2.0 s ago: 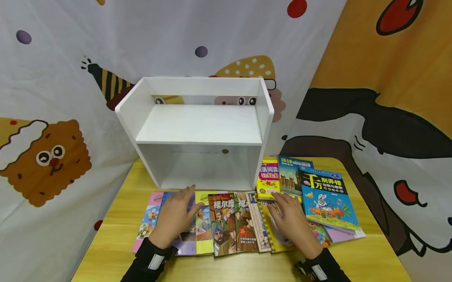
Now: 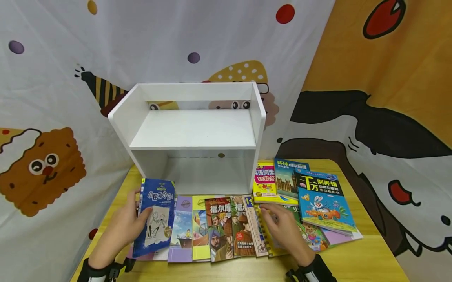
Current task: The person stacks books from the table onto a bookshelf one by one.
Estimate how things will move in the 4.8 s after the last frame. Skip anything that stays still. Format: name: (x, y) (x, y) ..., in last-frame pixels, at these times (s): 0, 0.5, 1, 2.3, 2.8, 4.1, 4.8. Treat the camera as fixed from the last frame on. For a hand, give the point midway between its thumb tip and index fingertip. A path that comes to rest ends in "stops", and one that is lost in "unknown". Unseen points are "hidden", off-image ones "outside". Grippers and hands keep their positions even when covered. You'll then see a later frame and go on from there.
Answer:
blue Diary of a Wimpy Kid book: (155, 217) (185, 192) (204, 193) (202, 191) (195, 175) (193, 148) (194, 142)
left hand: (148, 198) (170, 185) (186, 186) (172, 177) (162, 172) (166, 157) (165, 154)
right hand: (263, 210) (237, 203) (228, 201) (247, 183) (235, 187) (228, 154) (226, 154)

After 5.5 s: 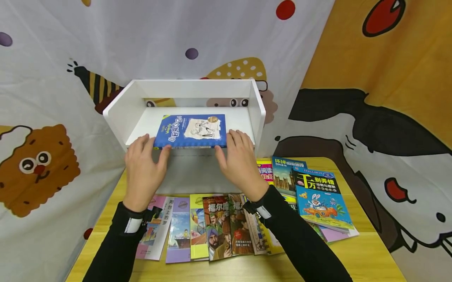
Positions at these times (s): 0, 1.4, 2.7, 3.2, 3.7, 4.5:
blue and black book with rabbit cover: (321, 198) (321, 198) (321, 198) (317, 197) (319, 196) (280, 186)
left hand: (164, 144) (166, 135) (192, 196) (194, 201) (193, 199) (202, 182)
right hand: (224, 141) (223, 136) (327, 190) (338, 196) (344, 191) (312, 179)

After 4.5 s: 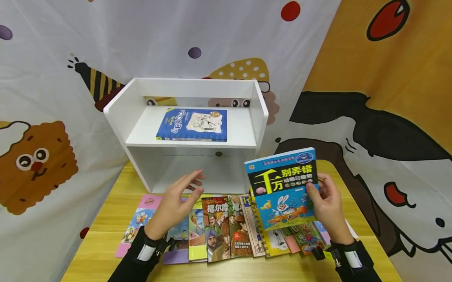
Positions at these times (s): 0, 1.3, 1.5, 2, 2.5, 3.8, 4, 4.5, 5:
blue and black book with rabbit cover: (284, 189) (220, 185) (213, 182) (208, 183) (200, 182) (199, 190) (199, 187) (199, 180) (200, 175)
left hand: (203, 183) (187, 175) (177, 175) (173, 177) (172, 177) (176, 198) (175, 197) (177, 192) (180, 190)
right hand: (313, 182) (268, 181) (261, 189) (249, 191) (235, 185) (226, 200) (224, 198) (224, 194) (223, 191)

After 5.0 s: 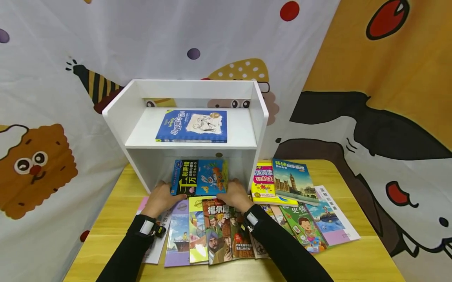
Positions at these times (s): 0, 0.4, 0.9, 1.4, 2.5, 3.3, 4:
yellow and white book with Ferris wheel cover: (198, 229) (198, 229) (198, 229) (198, 229) (201, 224) (192, 204) (209, 203)
left hand: (180, 192) (181, 190) (179, 183) (192, 204) (201, 205) (183, 186) (184, 182)
right hand: (224, 192) (223, 189) (227, 183) (222, 207) (217, 224) (220, 208) (231, 201)

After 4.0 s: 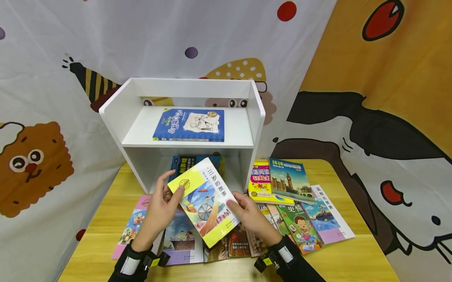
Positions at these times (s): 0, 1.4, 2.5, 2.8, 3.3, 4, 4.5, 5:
yellow and white book with Ferris wheel cover: (206, 202) (194, 179) (187, 141) (188, 137) (188, 129) (189, 123) stops
left hand: (181, 181) (162, 175) (159, 146) (160, 146) (162, 140) (164, 135) stops
right hand: (228, 200) (235, 187) (222, 143) (219, 143) (219, 141) stops

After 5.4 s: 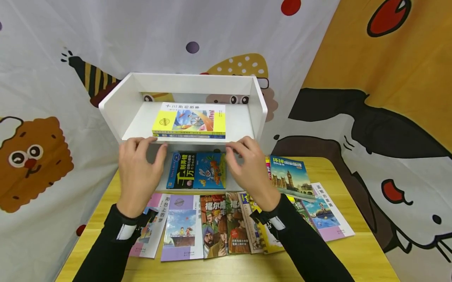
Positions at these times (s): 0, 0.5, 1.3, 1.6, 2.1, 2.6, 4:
teal geography book with Big Ben cover: (291, 177) (291, 177) (291, 177) (290, 178) (290, 178) (302, 161) (212, 188)
left hand: (162, 145) (190, 189) (194, 207) (193, 207) (192, 205) (192, 198) (185, 173)
right hand: (229, 149) (261, 177) (308, 179) (306, 181) (306, 182) (321, 166) (258, 178)

